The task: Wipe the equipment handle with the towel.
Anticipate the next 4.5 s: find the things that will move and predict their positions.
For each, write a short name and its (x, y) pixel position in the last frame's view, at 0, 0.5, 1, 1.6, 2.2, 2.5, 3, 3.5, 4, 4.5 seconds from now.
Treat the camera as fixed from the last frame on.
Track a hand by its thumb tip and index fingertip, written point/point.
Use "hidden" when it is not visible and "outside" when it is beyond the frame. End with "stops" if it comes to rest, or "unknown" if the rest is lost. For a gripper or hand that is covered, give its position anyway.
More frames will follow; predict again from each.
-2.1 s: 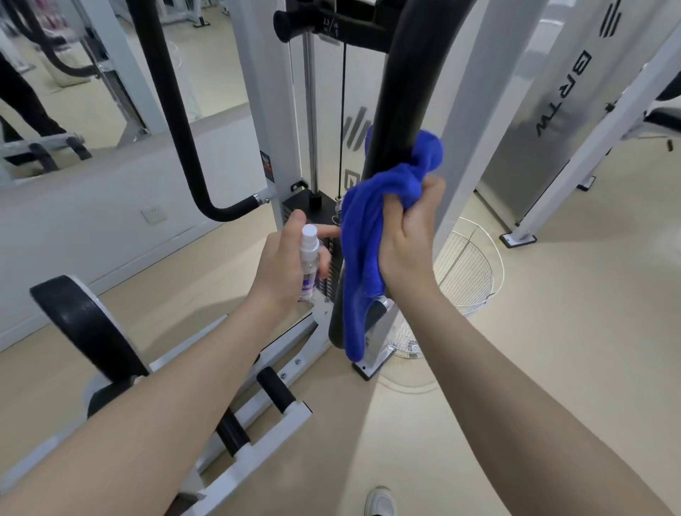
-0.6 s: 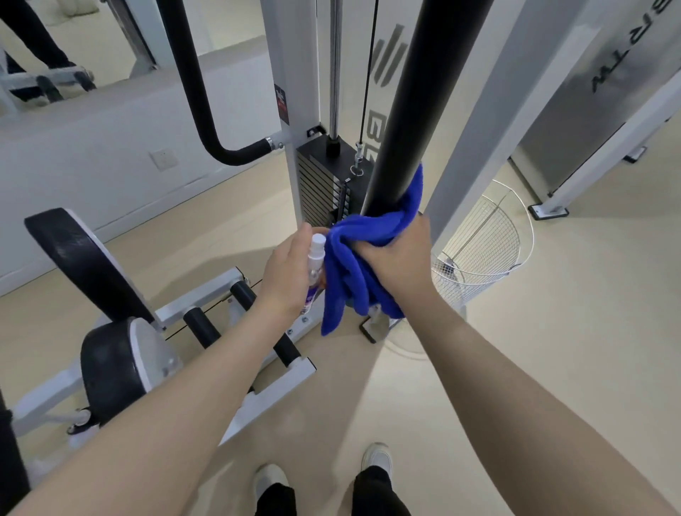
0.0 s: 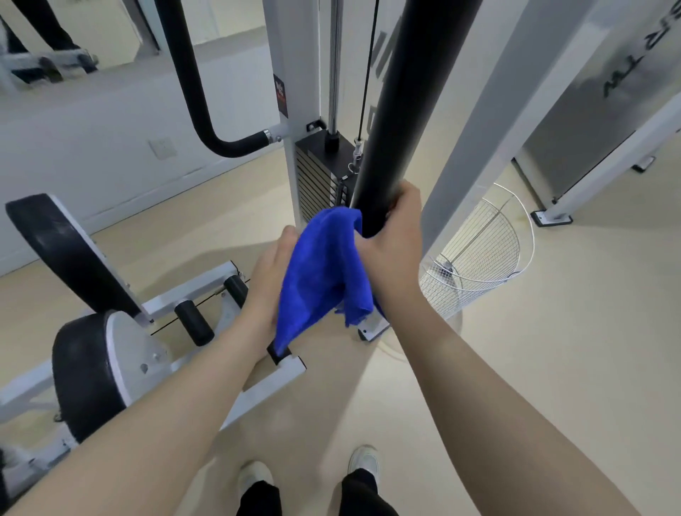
blue towel: (321, 271) (375, 305) (379, 240) (371, 272) (334, 269) (373, 248) (370, 237) (355, 246) (351, 339) (410, 333)
small spray bottle with purple label: hidden hidden hidden (307, 292) (265, 296) (238, 289) (252, 309) (250, 292) (259, 303) (296, 314)
left hand: (298, 231)/(306, 251) (332, 247)/(329, 283) (313, 264)/(318, 287) (293, 247)/(322, 262) (253, 242)/(283, 274) (229, 232)/(267, 263) (247, 256)/(278, 287) (241, 240)/(275, 268) (257, 252)/(282, 284) (379, 291)/(382, 317)
right hand: (336, 217)/(377, 182) (394, 269)/(394, 292) (368, 238)/(365, 240) (368, 272)/(369, 237) (351, 286)/(318, 259) (318, 262)/(329, 257) (331, 235)/(338, 243) (321, 261)/(334, 266) (363, 341)/(357, 317) (418, 324)/(417, 329)

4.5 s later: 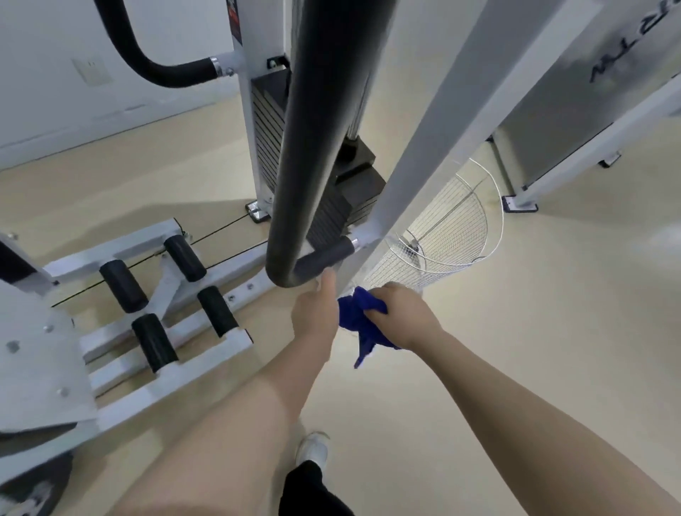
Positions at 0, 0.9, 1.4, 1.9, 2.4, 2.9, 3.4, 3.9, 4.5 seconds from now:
blue towel: (362, 319) (345, 236) (320, 265) (305, 270) (294, 312) (300, 299) (316, 270) (308, 309) (330, 283)
small spray bottle with purple label: (224, 291) (296, 313) (248, 282) (248, 276) (249, 276) (245, 291) (241, 284) stops
left hand: (330, 269)/(332, 298) (313, 301)/(298, 325) (280, 274)/(272, 253) (280, 273)/(271, 251) (281, 273)/(274, 255) (261, 294)/(274, 250) (255, 285)/(279, 254) (262, 283)/(269, 252) (255, 285)/(275, 252)
right hand: (372, 309)/(370, 315) (347, 239)/(347, 220) (327, 265)/(314, 253) (310, 271)/(296, 247) (302, 276)/(291, 266) (305, 279)/(291, 271) (326, 282)/(315, 253) (318, 277)/(308, 260) (356, 259)/(347, 261)

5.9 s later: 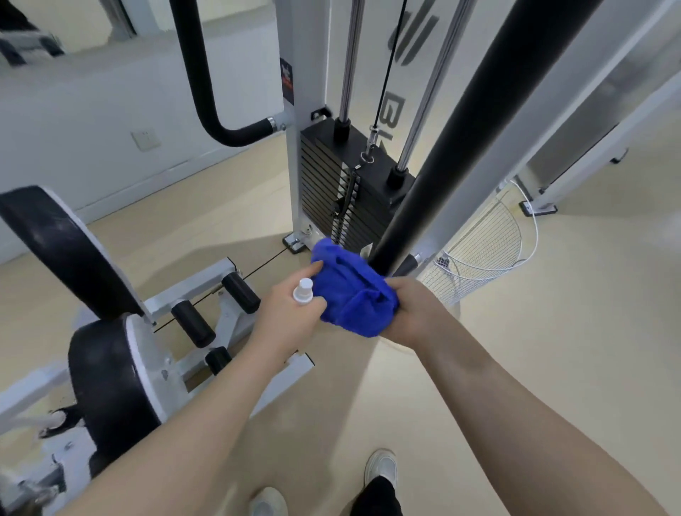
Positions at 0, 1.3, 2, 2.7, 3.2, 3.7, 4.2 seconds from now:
blue towel: (353, 289) (392, 189) (263, 106) outside outside outside outside
small spray bottle with purple label: (303, 296) (280, 275) (158, 102) outside outside outside outside
left hand: (311, 306)/(331, 264) (310, 253)/(298, 280) outside/(186, 29) outside outside outside outside
right hand: (366, 297)/(346, 281) (386, 244)/(389, 239) (277, 40)/(278, 40) outside outside outside outside

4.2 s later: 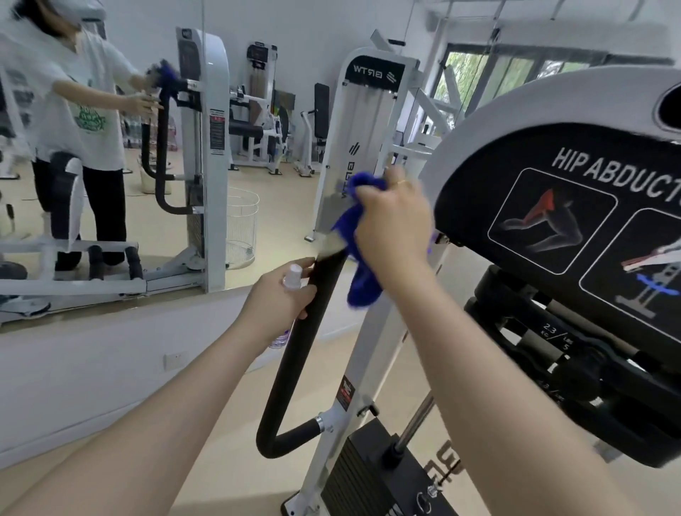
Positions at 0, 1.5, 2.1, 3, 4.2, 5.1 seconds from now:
blue towel: (358, 239) (379, 246) (325, 244) (333, 375) (282, 439) (305, 246)
small spray bottle with purple label: (286, 309) (273, 311) (206, 343) hidden (248, 405) (241, 374)
left hand: (309, 279)/(316, 254) (294, 287)/(308, 280) (220, 328)/(244, 308) (270, 340)/(271, 383) (238, 377)/(254, 395) (232, 307)/(271, 320)
right hand: (372, 219)/(362, 207) (378, 181)/(366, 175) (342, 247)/(333, 233) (347, 351)/(338, 337) (298, 404)/(287, 404) (317, 262)/(311, 260)

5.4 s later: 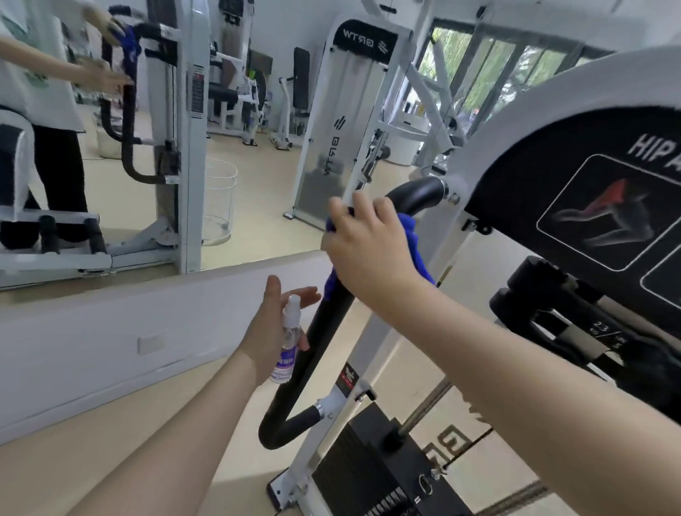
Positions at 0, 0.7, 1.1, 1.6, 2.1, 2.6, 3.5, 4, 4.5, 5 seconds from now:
blue towel: (410, 243) (370, 327) (390, 311) (360, 343) (318, 354) (293, 484) (326, 346) (297, 343) (313, 324) (285, 383)
small spray bottle with purple label: (287, 343) (281, 351) (268, 419) (257, 455) (239, 465) (259, 479) (258, 390) (253, 396) (235, 416) (224, 448)
left hand: (276, 276)/(320, 292) (257, 300)/(299, 313) (255, 359)/(278, 363) (237, 399)/(275, 398) (215, 410)/(254, 410) (261, 410)/(285, 420) (276, 359)/(283, 342) (269, 368)/(279, 359) (255, 386)/(263, 379) (245, 419)/(254, 415)
right hand: (363, 251)/(356, 257) (326, 351)/(322, 337) (332, 311)/(330, 316) (310, 334)/(309, 335) (291, 365)/(285, 360) (288, 427)/(289, 418) (347, 320)/(326, 328) (305, 312)/(336, 308) (313, 297)/(344, 293) (285, 356)/(312, 346)

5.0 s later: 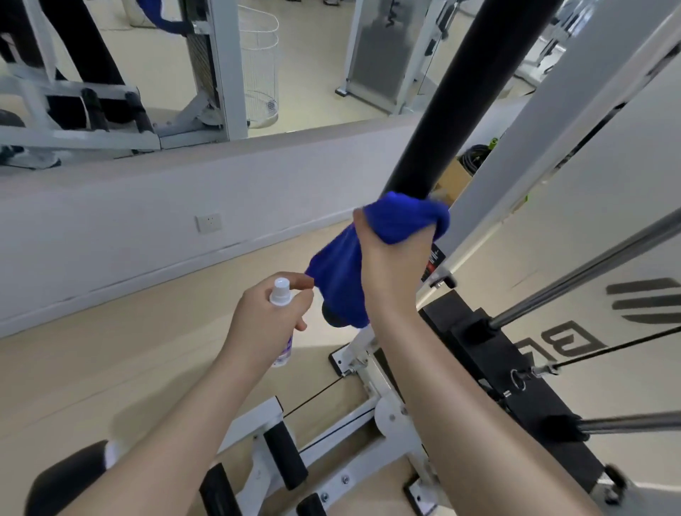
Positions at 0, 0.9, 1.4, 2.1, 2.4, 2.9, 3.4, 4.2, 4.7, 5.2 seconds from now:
blue towel: (356, 250) (432, 353) (435, 391) (350, 315) (383, 312) (347, 330) (344, 312) (339, 335) (358, 318) (359, 297)
small spray bottle with purple label: (281, 321) hidden hidden (292, 326) (306, 314) (312, 307) (315, 304) (319, 300) (312, 296) (307, 372)
left hand: (304, 290)/(316, 286) (358, 314)/(356, 355) (363, 308)/(372, 336) (315, 315)/(307, 289) (331, 303)/(335, 292) (331, 301)/(331, 302) (338, 292)/(326, 279) (342, 298)/(335, 280) (331, 295)/(331, 277) (335, 322)/(331, 331)
right hand: (357, 212)/(394, 202) (458, 341)/(461, 333) (456, 373)/(452, 363) (364, 307)/(355, 295) (347, 313)/(342, 295) (349, 300)/(348, 300) (354, 294)/(348, 300) (362, 316)/(356, 292) (365, 303)/(361, 310) (355, 310)/(345, 294)

